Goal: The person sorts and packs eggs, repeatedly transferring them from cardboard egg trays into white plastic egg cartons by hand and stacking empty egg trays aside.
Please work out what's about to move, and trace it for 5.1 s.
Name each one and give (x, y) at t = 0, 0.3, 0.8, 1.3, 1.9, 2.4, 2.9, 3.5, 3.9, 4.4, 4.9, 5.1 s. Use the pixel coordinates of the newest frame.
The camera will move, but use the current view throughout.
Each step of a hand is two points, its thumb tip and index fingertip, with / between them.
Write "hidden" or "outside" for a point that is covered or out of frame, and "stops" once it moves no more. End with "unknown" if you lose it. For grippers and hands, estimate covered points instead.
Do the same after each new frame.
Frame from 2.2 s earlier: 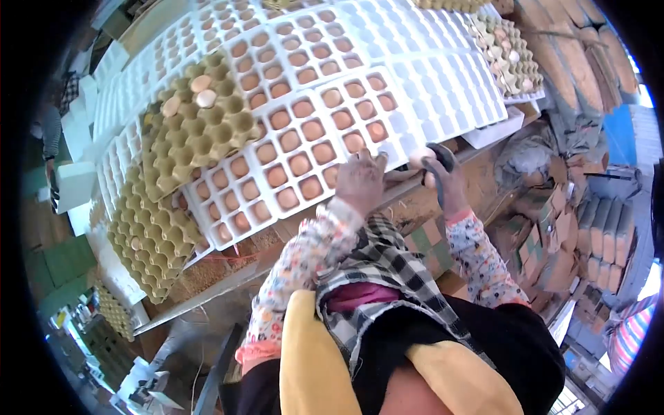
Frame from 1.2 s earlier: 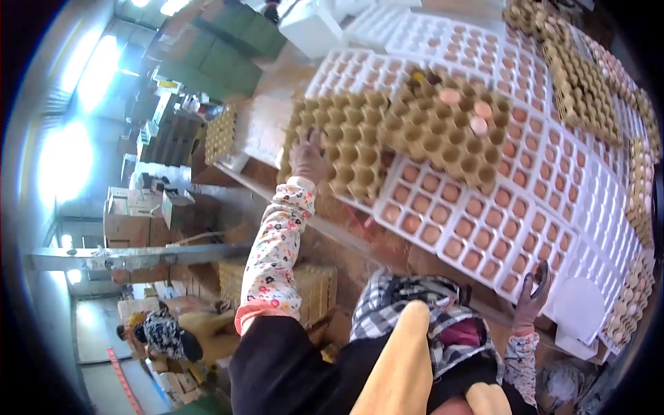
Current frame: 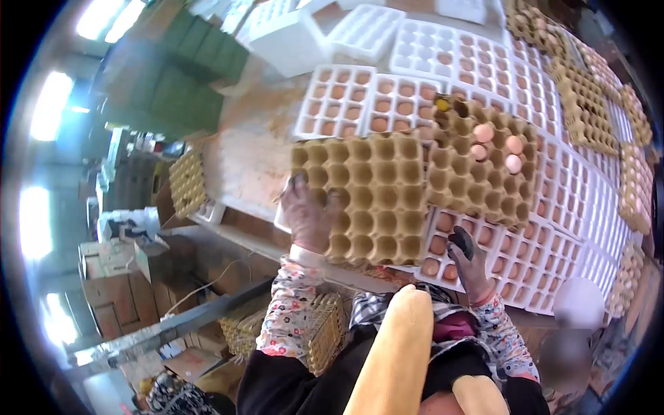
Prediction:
empty cardboard egg tray: (360, 197) (327, 182) (335, 92) stops
cardboard egg tray: hidden hidden (354, 203) (353, 198) (391, 239) (532, 254) (534, 249) stops
handful of brown eggs: hidden hidden hidden hidden hidden hidden (547, 299) (569, 279) (582, 286) (601, 268) (602, 238) (601, 236)
handful of brown eggs: hidden hidden hidden hidden hidden hidden (530, 298) (542, 270) (531, 249) (590, 251) (592, 210) (590, 220)
left hand: (340, 195)/(316, 176) (249, 208)/(250, 203) (301, 127)/(306, 128) (311, 192)/(310, 193) (309, 245)/(313, 238) (504, 245)/(499, 229) (542, 312)/(546, 297) (551, 292)/(554, 272) (544, 274)/(543, 262) (596, 262)/(603, 249) (606, 218)/(609, 207) (602, 230)/(607, 215)
right hand: (451, 246)/(454, 231) (406, 254)/(409, 233) (428, 243)/(430, 232) (402, 220)/(400, 203) (449, 257)/(447, 250) (556, 273)/(553, 269) (558, 308)/(559, 294) (568, 295)/(573, 276) (591, 298)/(589, 281) (606, 279)/(610, 266) (614, 227)/(613, 220) (608, 223)/(611, 213)

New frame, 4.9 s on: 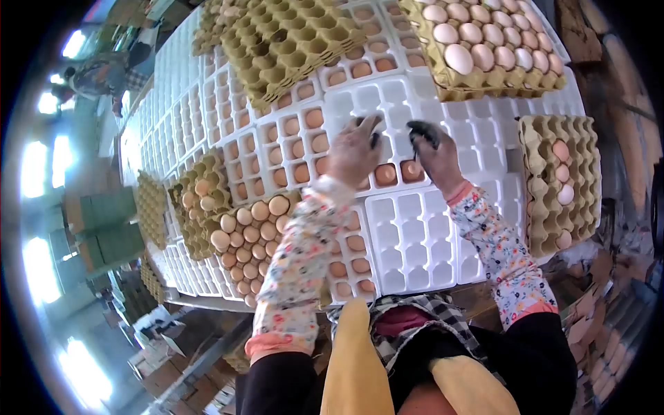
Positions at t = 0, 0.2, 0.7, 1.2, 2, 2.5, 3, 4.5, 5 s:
handful of brown eggs: (360, 145) (366, 160) (363, 157) (363, 157) (363, 157) (363, 157) hidden hidden hidden
handful of brown eggs: hidden hidden (279, 233) (280, 224) (349, 221) (420, 114) (351, 129) hidden hidden
handful of brown eggs: hidden hidden (259, 250) (257, 219) (258, 206) (352, 91) hidden hidden hidden
handful of brown eggs: hidden hidden hidden hidden hidden hidden hidden (264, 218) (340, 275)
left hand: (376, 145)/(376, 122) (382, 166)/(370, 140) (267, 266)/(260, 246) (268, 242)/(266, 231) (267, 218)/(254, 192) (367, 96)/(363, 79) (258, 253)/(243, 241) (216, 254)/(213, 236) (237, 259)/(226, 248)
right hand: (410, 142)/(409, 130) (397, 143)/(396, 124) (291, 261)/(280, 245) (280, 234)/(279, 212) (348, 206)/(343, 197) (414, 90)/(407, 86) (334, 136)/(333, 110) (250, 246)/(244, 224) (329, 305)/(320, 278)

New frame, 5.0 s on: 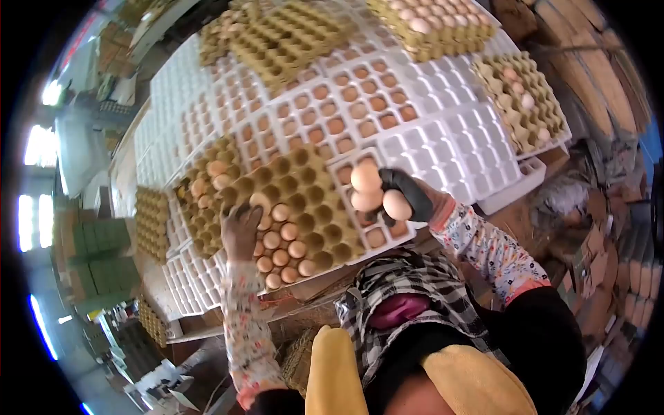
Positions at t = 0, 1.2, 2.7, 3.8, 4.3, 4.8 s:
handful of brown eggs: (376, 190) (426, 143) stops
pair of brown eggs: hidden (285, 219) (289, 214) (463, 174) (454, 175) hidden
handful of brown eggs: hidden (258, 229) (260, 235) (418, 170) (414, 188) hidden
left hand: (263, 211)/(250, 204) (394, 259)/(389, 246) (270, 250)/(263, 228) (427, 184)/(413, 169) (428, 196)/(418, 180) (397, 275)/(388, 259)
right hand: (382, 186)/(363, 177) (401, 188)/(391, 171) (274, 224)/(269, 202) (469, 172)/(464, 167) (459, 183)/(453, 164) (389, 241)/(380, 217)

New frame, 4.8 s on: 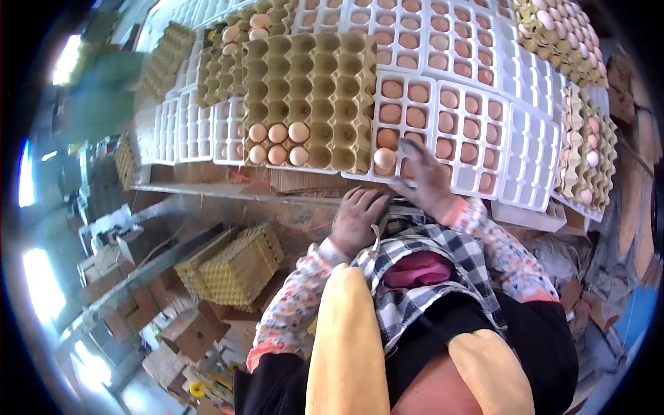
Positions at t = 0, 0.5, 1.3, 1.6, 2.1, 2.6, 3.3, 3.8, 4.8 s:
cardboard egg tray: (309, 101) (309, 101) (309, 101) (309, 101) (309, 101) (309, 101) (309, 101) (303, 99) (455, 142)
pale brown egg: (384, 159) (474, 180) hidden hidden hidden hidden hidden hidden hidden
three brown eggs: (264, 140) (264, 140) (253, 131) (268, 133) (216, 140) (314, 136) (524, 150) hidden hidden
three brown eggs: (293, 148) (293, 148) (288, 139) (307, 141) (272, 148) (391, 166) (538, 173) (532, 156) hidden
left hand: (386, 216)/(388, 194) (276, 214)/(279, 196) (244, 136)/(248, 114) (264, 145)/(268, 121) (207, 134)/(211, 122) (313, 127)/(328, 123) (538, 159)/(540, 147) (395, 117)/(386, 92) (194, 69)/(187, 66)
right hand: (400, 177)/(406, 147) (459, 183)/(465, 166) (282, 139)/(287, 110) (293, 134)/(298, 119) (271, 159)/(267, 143) (392, 174)/(399, 147) (540, 180)/(544, 161) (530, 138)/(536, 124) (290, 53)/(308, 37)

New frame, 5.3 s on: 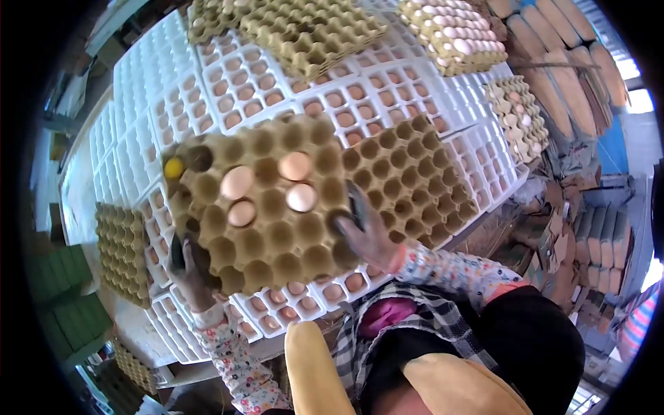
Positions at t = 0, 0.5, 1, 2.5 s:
cardboard tray with four eggs and a yolk: (265, 202) (416, 194) (451, 166) (451, 166)
pale pink egg: (536, 147) (536, 147) (536, 147) (530, 134)
left hand: (186, 239)/(182, 228) (389, 142)/(382, 123) (442, 240)/(439, 218) (537, 121)/(532, 120)
right hand: (340, 220)/(349, 186) (445, 264)/(457, 236) (503, 241)/(493, 225) (535, 119)/(529, 110)

